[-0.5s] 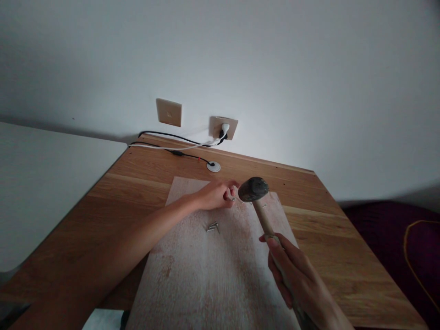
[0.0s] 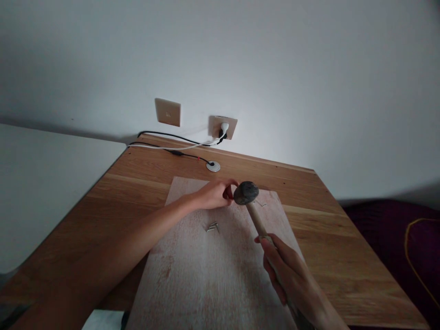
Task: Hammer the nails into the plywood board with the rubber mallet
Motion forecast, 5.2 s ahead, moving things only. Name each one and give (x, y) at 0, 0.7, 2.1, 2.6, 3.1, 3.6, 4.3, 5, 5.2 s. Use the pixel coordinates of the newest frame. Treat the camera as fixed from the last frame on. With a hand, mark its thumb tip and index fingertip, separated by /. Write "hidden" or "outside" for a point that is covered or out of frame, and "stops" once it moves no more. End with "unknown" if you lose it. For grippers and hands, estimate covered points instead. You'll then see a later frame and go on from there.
rubber mallet with wooden handle: (257, 222) (256, 220) (259, 219) (255, 220) (258, 237) (260, 239) stops
small metal nail: hidden hidden hidden hidden hidden (214, 226) (228, 194) stops
left hand: (228, 201)/(240, 191) (229, 201)/(241, 191) (231, 200)/(241, 190) (228, 201)/(241, 192) (228, 202)/(240, 190) (211, 223)/(219, 218) (218, 199)/(220, 205) (219, 195)/(222, 201) (219, 195)/(222, 201)
right hand: (261, 237)/(261, 255) (261, 238)/(259, 255) (262, 236)/(256, 246) (260, 236)/(256, 250) (266, 268)/(261, 268) (268, 263)/(264, 258) (267, 260)/(260, 259) stops

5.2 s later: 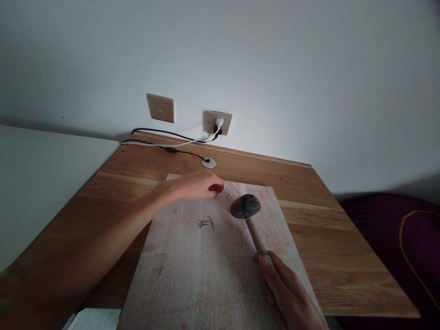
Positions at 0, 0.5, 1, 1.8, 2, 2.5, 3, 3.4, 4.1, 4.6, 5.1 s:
rubber mallet with wooden handle: (255, 236) (255, 235) (254, 235) (252, 231) (246, 218) (247, 212) (242, 214) stops
left hand: (213, 192)/(217, 197) (213, 195)/(217, 199) (217, 200)/(219, 194) (215, 197)/(221, 192) (214, 197)/(223, 191) (217, 197)/(224, 188) (216, 197)/(224, 188) (215, 197)/(223, 189) (215, 196)/(222, 192) (213, 197)/(224, 189) (215, 197)/(224, 188)
right hand: (261, 254)/(255, 255) (261, 255)/(255, 255) (261, 255)/(257, 254) (258, 254)/(252, 256) (248, 237)/(242, 243) (250, 229)/(244, 236) (244, 229)/(239, 237) stops

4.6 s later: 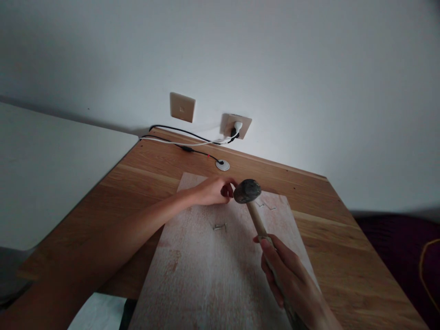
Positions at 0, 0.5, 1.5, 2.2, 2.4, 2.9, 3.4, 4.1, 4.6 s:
rubber mallet with wooden handle: (257, 220) (259, 219) (255, 221) (255, 222) (256, 221) (264, 236) stops
left hand: (227, 199)/(239, 193) (229, 199)/(239, 191) (226, 198)/(239, 193) (227, 198)/(239, 191) (226, 198)/(239, 191) (231, 199)/(240, 186) (223, 224)/(226, 225) (235, 236)/(231, 233) (229, 217)/(232, 222)
right hand: (260, 236)/(252, 243) (263, 236)/(253, 243) (259, 237)/(252, 246) (260, 239)/(251, 246) (260, 238)/(251, 244) (270, 261)/(260, 259) stops

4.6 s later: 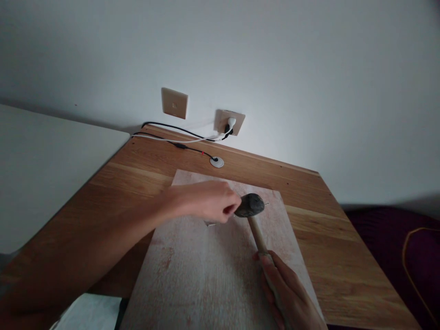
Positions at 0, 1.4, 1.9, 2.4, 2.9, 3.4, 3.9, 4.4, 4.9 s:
rubber mallet with wooden handle: (257, 233) (257, 233) (257, 234) (258, 226) (239, 216) stops
small metal nail: (236, 205) (220, 187) (220, 190) (218, 188) stops
left hand: (222, 214)/(225, 218) (218, 196)/(218, 195) (216, 195)/(220, 192) (214, 196)/(223, 189) (212, 195)/(224, 188) stops
right hand: (262, 254)/(253, 256) (262, 254)/(255, 257) (263, 253)/(255, 262) (259, 244)/(251, 248) (240, 230)/(235, 239) stops

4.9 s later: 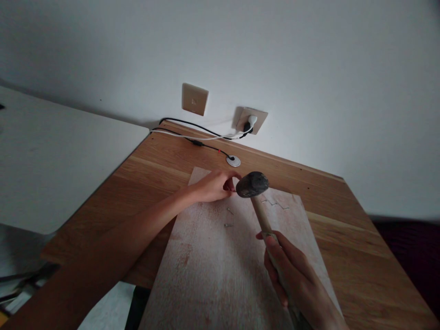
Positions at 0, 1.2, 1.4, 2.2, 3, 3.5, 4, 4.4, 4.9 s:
rubber mallet with wooden handle: (262, 215) (267, 235) (265, 235) (265, 236) (266, 236) (267, 236) (264, 230) (251, 213) (256, 210)
small metal nail: (230, 210) (230, 210) (230, 210) (225, 184) (227, 185) (229, 187) (228, 185) stops
left hand: (231, 192)/(244, 184) (229, 194)/(243, 184) (230, 197)/(235, 192) (223, 182)/(223, 185) (221, 189)/(230, 184) (222, 190)/(226, 191) (223, 190)/(232, 183) (221, 190)/(233, 178) (223, 190)/(233, 178)
right hand: (265, 232)/(255, 241) (273, 258)/(262, 260) (273, 259)/(261, 263) (273, 259)/(260, 258) (272, 259)/(261, 262) (272, 259)/(261, 261) (269, 251)/(256, 253) (253, 228)/(244, 236) (257, 226)/(249, 232)

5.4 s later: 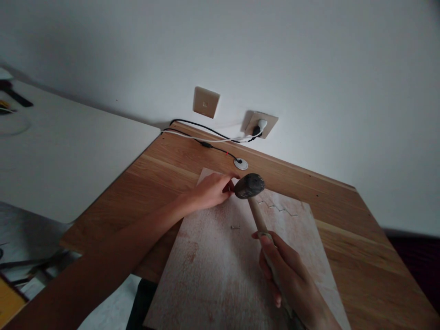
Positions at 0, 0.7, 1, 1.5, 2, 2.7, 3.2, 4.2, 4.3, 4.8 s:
rubber mallet with wooden handle: (258, 216) (257, 217) (258, 217) (261, 219) (269, 241) (271, 242) (270, 242) (270, 242) (271, 242) (268, 223)
small metal nail: (235, 227) (235, 227) (235, 227) (235, 227) (235, 227) (219, 181) (224, 187) stops
left hand: (228, 191)/(241, 180) (229, 191)/(241, 178) (229, 191)/(240, 180) (230, 191)/(240, 180) (236, 233)/(233, 221) (217, 186)/(220, 188) (222, 187)/(227, 190) (223, 188)/(226, 190) (222, 188)/(225, 191) (223, 189)/(230, 186)
right hand: (260, 232)/(251, 238) (260, 232)/(252, 240) (261, 234)/(252, 241) (263, 236)/(252, 243) (276, 272)/(266, 272) (276, 265)/(266, 275) (277, 265)/(265, 268) (277, 265)/(265, 271) (277, 266)/(264, 269) (272, 244)/(258, 248)

